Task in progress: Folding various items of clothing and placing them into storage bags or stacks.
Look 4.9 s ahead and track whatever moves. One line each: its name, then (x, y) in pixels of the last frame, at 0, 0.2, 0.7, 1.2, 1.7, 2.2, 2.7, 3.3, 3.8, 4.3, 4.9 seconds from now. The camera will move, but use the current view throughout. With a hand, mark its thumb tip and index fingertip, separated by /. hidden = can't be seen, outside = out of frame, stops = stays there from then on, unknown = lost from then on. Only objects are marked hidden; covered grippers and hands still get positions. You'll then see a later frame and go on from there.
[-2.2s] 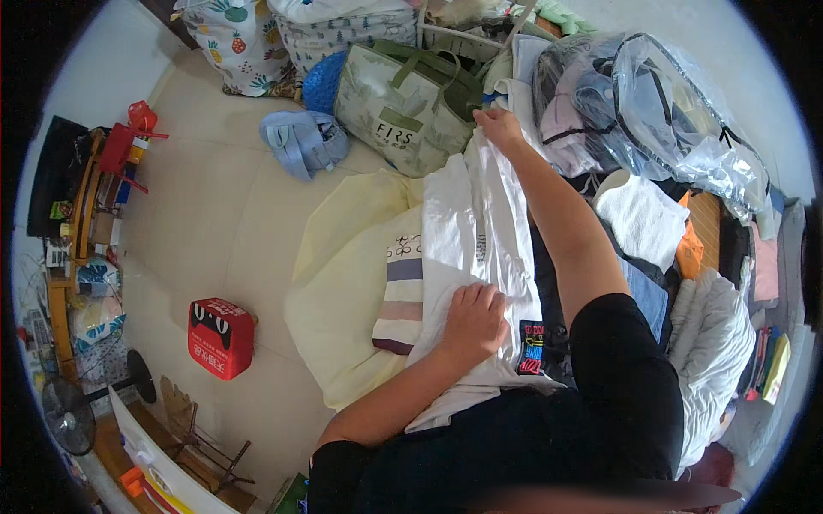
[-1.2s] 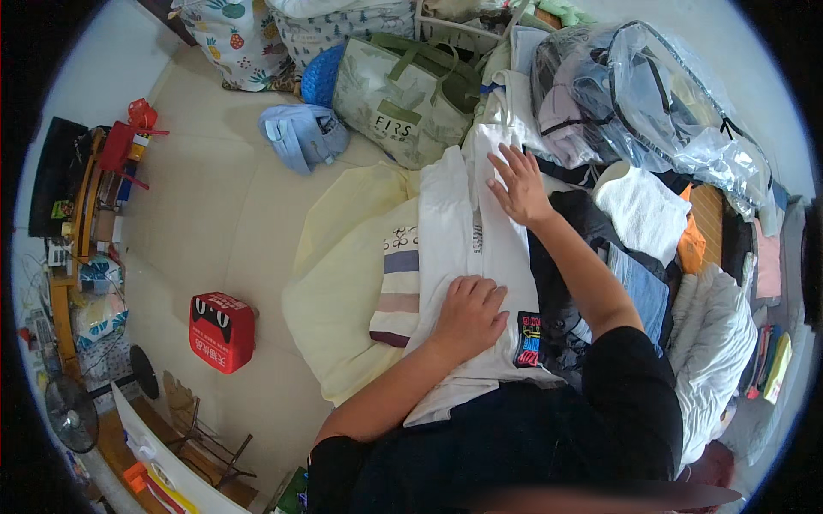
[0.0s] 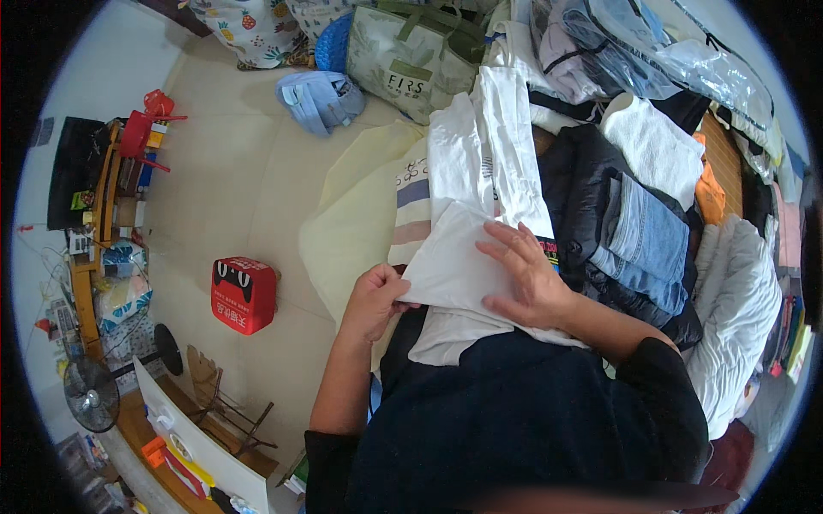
white T-shirt: (478, 218) (482, 216) (492, 215) (488, 206) (481, 209) (486, 209) (489, 213) (494, 211) (490, 165) (485, 175) (491, 167)
left hand: (407, 281)/(402, 282) (415, 283)/(418, 274) (456, 276)/(450, 235) (531, 320)/(545, 302) (530, 320)/(545, 311) (437, 288)/(463, 274) (447, 295)/(481, 272) (464, 292)/(488, 273) (450, 177)/(467, 178) (442, 215)/(434, 190) (444, 238)/(449, 192)
right hand: (492, 298)/(484, 244) (481, 291)/(481, 236) (503, 285)/(502, 259) (506, 242)/(511, 227) (515, 197)/(518, 185) (506, 273)/(491, 231) (562, 307)/(546, 285) (578, 273)/(561, 263) (545, 171)/(526, 169) (545, 235)/(555, 195) (537, 255)/(547, 210)

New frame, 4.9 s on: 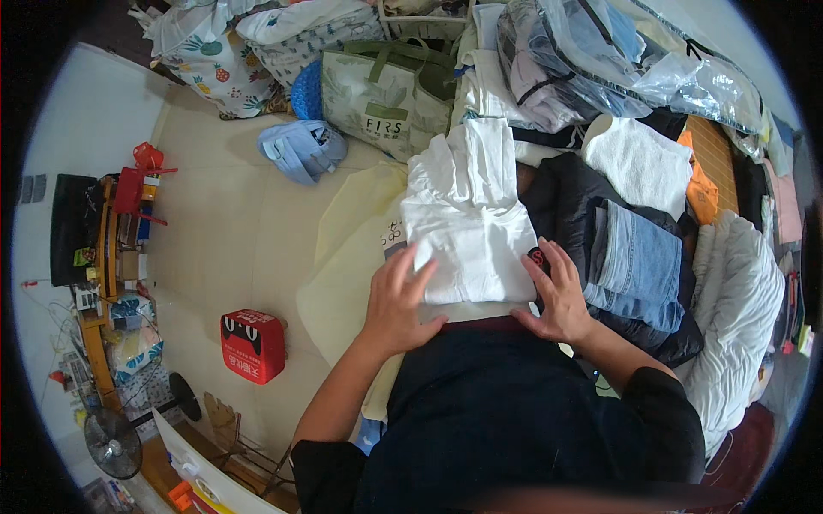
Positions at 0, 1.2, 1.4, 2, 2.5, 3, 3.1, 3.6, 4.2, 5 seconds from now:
white T-shirt: (468, 225) (473, 259) (472, 258) (451, 276) (449, 280) (457, 273) (455, 275) (448, 257) (550, 182) (453, 202)
striped beige and maroon garment: (469, 314) (469, 314) (469, 314) (469, 314) (469, 314) (469, 314) (469, 314) (404, 319) (502, 203) (465, 257)
left hand: (431, 301)/(429, 258) (406, 236)/(421, 235) (417, 267)/(414, 256) (399, 301)/(389, 280) (395, 298)/(387, 285) (406, 282)/(391, 277) (404, 282)/(392, 279) (388, 274)/(395, 270) (420, 247)/(423, 218) (422, 214)/(435, 197)
right hand: (523, 303)/(529, 259) (506, 207)/(502, 209) (510, 222)/(506, 221) (506, 277)/(500, 242) (511, 279)/(501, 250) (519, 278)/(511, 246) (521, 276)/(513, 240) (439, 335)/(431, 269) (517, 215)/(506, 214) (579, 104)/(623, 83)

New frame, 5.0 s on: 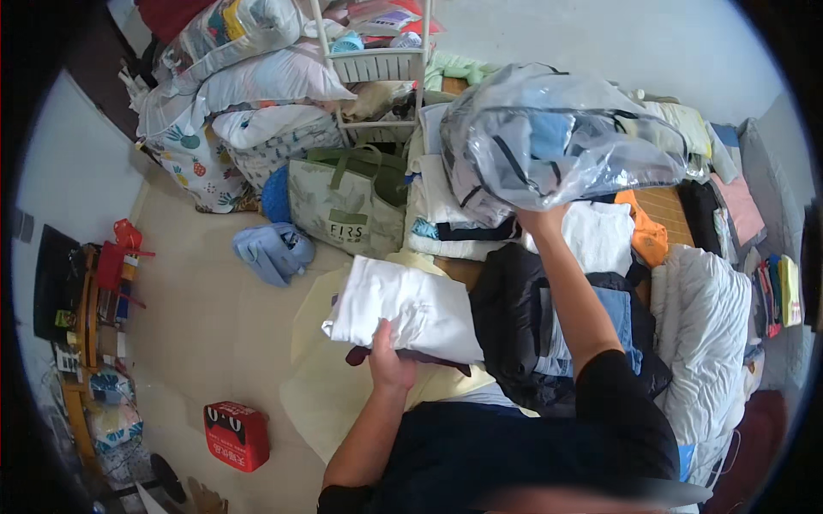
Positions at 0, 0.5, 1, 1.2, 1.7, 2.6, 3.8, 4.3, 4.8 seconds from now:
white T-shirt: (406, 308) (405, 288) (486, 172) (475, 192) (463, 197) (454, 202) stops
striped beige and maroon garment: (418, 356) (418, 339) (498, 210) (474, 226) (466, 226) (455, 224) stops
clear plastic storage bag with clothes: (553, 139) (523, 115) (532, 87) (532, 94) (525, 109) (544, 124) stops
left hand: (380, 323)/(391, 306) (391, 295)/(402, 287) (471, 198)/(461, 194) (462, 208)/(463, 208) (436, 225)/(404, 229) (428, 295)/(425, 285) (572, 340)/(585, 308) unknown
right hand: (509, 200)/(548, 169) (544, 84)/(552, 73) (548, 45)/(565, 53) (557, 55)/(571, 63) (553, 97)/(556, 88) (562, 275)/(569, 265) (625, 222)/(629, 216) (615, 242)/(621, 223) (624, 226)/(622, 224)

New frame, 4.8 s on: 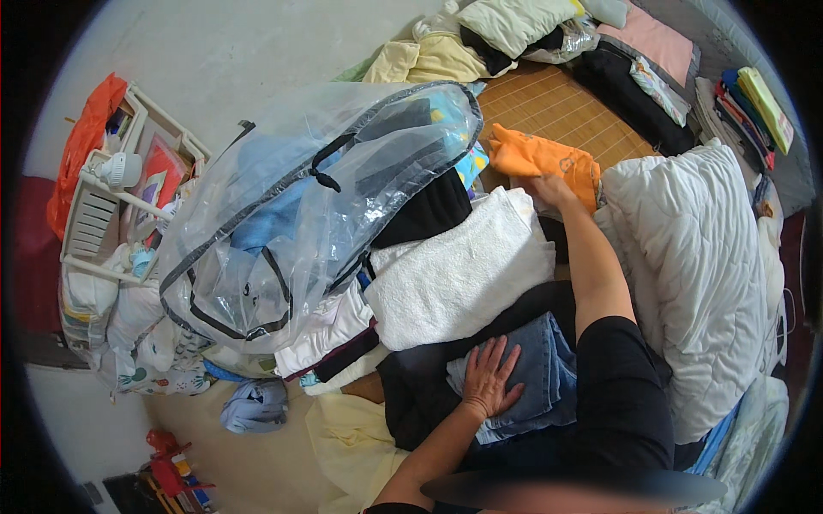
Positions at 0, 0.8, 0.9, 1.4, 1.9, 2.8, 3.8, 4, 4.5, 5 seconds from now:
orange patterned cloth: (545, 164) (542, 253) (531, 263) (533, 287) (440, 264) (432, 276) stops
pale mint printed garment: hidden hidden hidden hidden (546, 201) (546, 201) (570, 150) (578, 181) (403, 360) (404, 397)
black sock: (553, 239) (553, 239) (553, 239) (553, 239) (553, 239) (553, 239) (559, 197) (601, 224) (464, 403) (401, 460)
left hand: (524, 385)/(518, 346) (521, 371)/(511, 336) (498, 377)/(490, 350) (424, 420)/(409, 401) (421, 424)/(409, 406) (511, 396)/(488, 356) (512, 383)/(489, 344) (510, 380)/(483, 343) (409, 408)/(438, 389) (384, 443)/(412, 426)
right hand: (530, 180)/(528, 175) (582, 299)/(564, 278) (570, 309)/(549, 289) (585, 313)/(565, 282) (462, 310)/(432, 289) (485, 251)/(476, 236) (591, 172)/(581, 174) (621, 188)/(605, 184) (455, 381)/(445, 363) (444, 423)/(436, 391)

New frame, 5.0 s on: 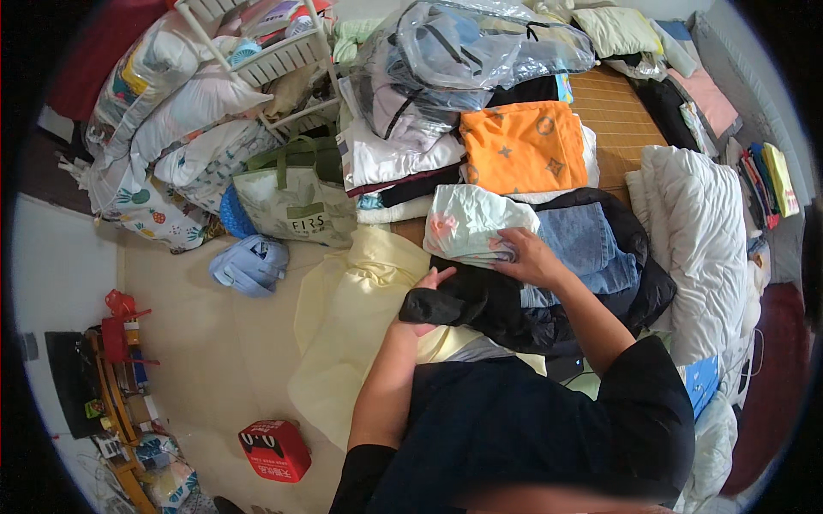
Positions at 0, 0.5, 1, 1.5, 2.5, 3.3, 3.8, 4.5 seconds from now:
pale mint printed garment: (476, 225) (473, 218) (558, 128) (525, 143) stops
black sock: (435, 307) (426, 332) (418, 310) (422, 274) (408, 225) (404, 230) stops
left hand: (436, 272)/(459, 271) (431, 308)/(425, 279) (416, 278)/(416, 263) (393, 258)/(406, 253) (425, 260)/(400, 237) (424, 250)/(415, 232) (438, 255)/(418, 227) (549, 181)/(544, 174)
right hand: (500, 264)/(501, 234) (494, 234)/(487, 223) (582, 152)/(571, 127) (523, 181)/(526, 155) (511, 252)/(509, 220) (507, 287)/(510, 259) (514, 260)/(514, 242) (573, 148)/(570, 146)

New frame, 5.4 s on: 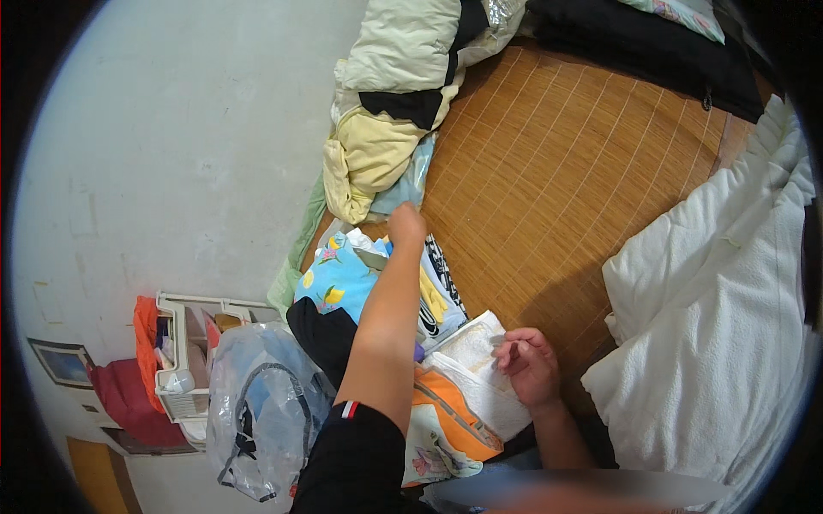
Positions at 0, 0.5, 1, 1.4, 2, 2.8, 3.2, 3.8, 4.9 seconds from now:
clear plastic storage bag with clothes: (264, 409) (264, 409) (264, 409) (264, 409) (264, 409) (259, 376) (274, 366) (289, 340) (332, 353)
blue heart-print garment in plastic pouch: (409, 180) (570, 259) (548, 233) (456, 374) outside outside (347, 450) (334, 447) (346, 459)
left hand: (418, 213)/(416, 212) (524, 381)/(527, 370) (481, 452)/(462, 423) (465, 466)/(446, 435) outside (318, 501)/(317, 489) (373, 441)/(379, 434) (385, 420)/(375, 402) (395, 425)/(370, 409)
right hand: (526, 342)/(512, 335) (598, 327)/(588, 299) (586, 253)/(579, 245) (520, 314)/(529, 290) outside (253, 364)/(257, 355) (283, 375)/(290, 365) (297, 368)/(301, 359) (515, 316)/(515, 308)

